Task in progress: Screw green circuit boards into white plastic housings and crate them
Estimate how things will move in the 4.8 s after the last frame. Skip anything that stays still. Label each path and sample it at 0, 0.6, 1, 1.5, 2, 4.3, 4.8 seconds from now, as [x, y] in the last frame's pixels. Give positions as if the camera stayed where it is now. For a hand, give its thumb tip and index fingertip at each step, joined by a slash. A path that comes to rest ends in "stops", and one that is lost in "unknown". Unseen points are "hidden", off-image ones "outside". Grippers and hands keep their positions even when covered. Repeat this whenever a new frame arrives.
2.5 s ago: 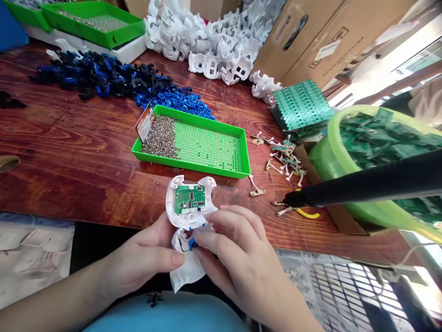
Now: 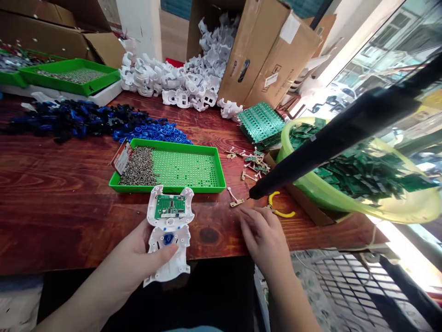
white plastic housing with green circuit board: [169, 231] [176, 224] [171, 226] [165, 227] stops
small circuit board with ribbon wire: [237, 203] [228, 217] [222, 222] [185, 271] [169, 279] hidden hidden
left hand: [183, 235]/[178, 215] [190, 256]/[179, 210] unknown
right hand: [247, 219]/[244, 209] [229, 222]/[225, 219] [222, 228]/[222, 225] [189, 282]/[188, 277] [155, 320]/[159, 313] unknown

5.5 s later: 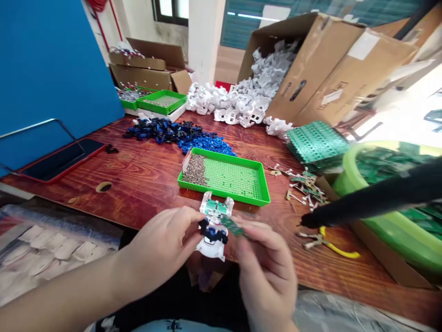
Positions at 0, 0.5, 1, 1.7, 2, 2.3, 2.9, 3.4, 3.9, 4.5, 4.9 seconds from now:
small circuit board with ribbon wire: [232, 226] [233, 240] [222, 253] [223, 260] [222, 262] [221, 259] [216, 250] [215, 247] [258, 202] [217, 233] [219, 238]
black plastic bracket: [209, 231] [221, 253] [216, 257] [217, 266] [217, 266] [218, 264] [215, 263] [216, 261] [251, 206] [216, 243] [217, 248]
left hand: [194, 229]/[199, 221] [226, 264]/[225, 248] [217, 257]/[220, 255] [221, 264]/[225, 260] [221, 266]/[226, 258] [218, 264]/[225, 253] [212, 249]/[215, 246] [213, 247]/[215, 242] unknown
right hand: [248, 246]/[253, 234] [243, 260]/[247, 249] [238, 268]/[236, 256] [237, 273]/[233, 263] [239, 273]/[232, 265] [237, 272]/[227, 263] [215, 280]/[226, 250] [218, 276]/[225, 247] [246, 223]/[259, 204] [220, 255]/[221, 230] [225, 261]/[222, 237]

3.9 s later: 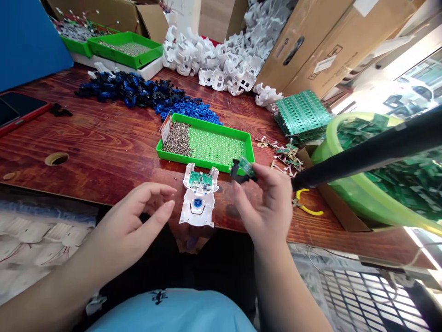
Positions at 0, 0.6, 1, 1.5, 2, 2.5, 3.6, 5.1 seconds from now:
white plastic housing with green circuit board: [199, 195] [199, 195] [203, 197] [202, 207] [203, 210] [209, 210] [199, 209] [196, 211]
small circuit board with ribbon wire: [247, 168] [202, 203] [205, 207] [197, 217] [199, 224] [200, 226] [190, 222] [189, 224]
black plastic bracket: [239, 172] [201, 212] [203, 217] [197, 225] [199, 229] [197, 230] [186, 228] [184, 230]
right hand: [233, 190]/[248, 169] [206, 223]/[207, 199] [210, 228]/[208, 206] [214, 228]/[220, 204] [211, 230]/[208, 226] [214, 234]/[213, 227] [204, 235]/[204, 232] [200, 233]/[206, 229]

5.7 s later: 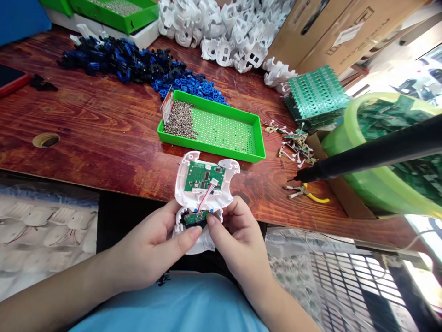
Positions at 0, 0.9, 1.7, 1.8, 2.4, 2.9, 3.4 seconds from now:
white plastic housing with green circuit board: [203, 203] [214, 205] [217, 204] [215, 202] [208, 200] [208, 198] [214, 197]
small circuit board with ribbon wire: [198, 218] [214, 223] [214, 218] [211, 214] [199, 210] [201, 211] [204, 214]
black plastic bracket: [193, 224] hidden hidden hidden [200, 220] stops
left hand: [204, 222]/[212, 193] [195, 241]/[219, 197] [202, 226]/[216, 191] [204, 221]/[216, 190] [204, 214]/[210, 189] [201, 216]/[208, 185] [198, 216]/[211, 186]
right hand: [209, 217]/[218, 220] [219, 243]/[207, 236] [217, 240]/[205, 218] [219, 237]/[206, 216] [214, 231]/[210, 209] [217, 219]/[225, 202] [214, 217]/[220, 214]

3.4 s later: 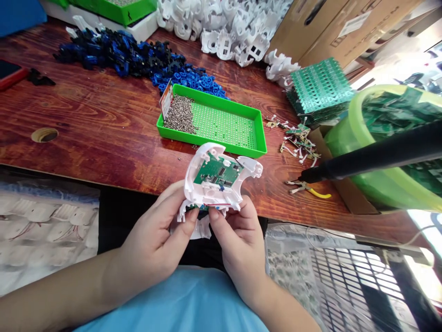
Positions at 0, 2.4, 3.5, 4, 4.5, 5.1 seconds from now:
white plastic housing with green circuit board: [214, 192] [224, 203] [218, 178] [216, 180] [216, 178] [216, 183]
small circuit board with ribbon wire: [204, 208] hidden [218, 184] [215, 183] [215, 183] [215, 188]
black plastic bracket: [202, 213] hidden [218, 189] [216, 187] [216, 187] [216, 193]
black electric screwdriver: [374, 156] [374, 156] outside [371, 17] [366, 27] hidden
left hand: [198, 210]/[211, 180] [193, 232]/[220, 188] [234, 184]/[229, 178] [232, 180]/[227, 177] [230, 181]/[226, 177] [228, 184]/[223, 181]
right hand: [214, 211]/[220, 208] [215, 215]/[216, 205] [403, 65]/[395, 69] [313, 62]/[303, 73] [304, 68]/[298, 80] unknown

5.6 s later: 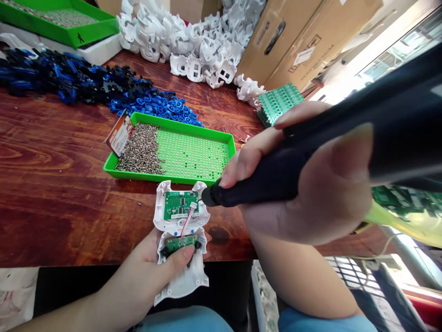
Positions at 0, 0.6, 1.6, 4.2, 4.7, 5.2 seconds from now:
white plastic housing with green circuit board: [182, 238] [182, 236] [186, 235] [177, 230] stops
black electric screwdriver: hidden hidden [339, 106] hidden [303, 91] [279, 92]
left hand: [196, 240]/[194, 225] [198, 240]/[200, 227] [202, 248]/[202, 231] [195, 244]/[192, 216] [194, 238]/[194, 220] [194, 235]/[196, 218]

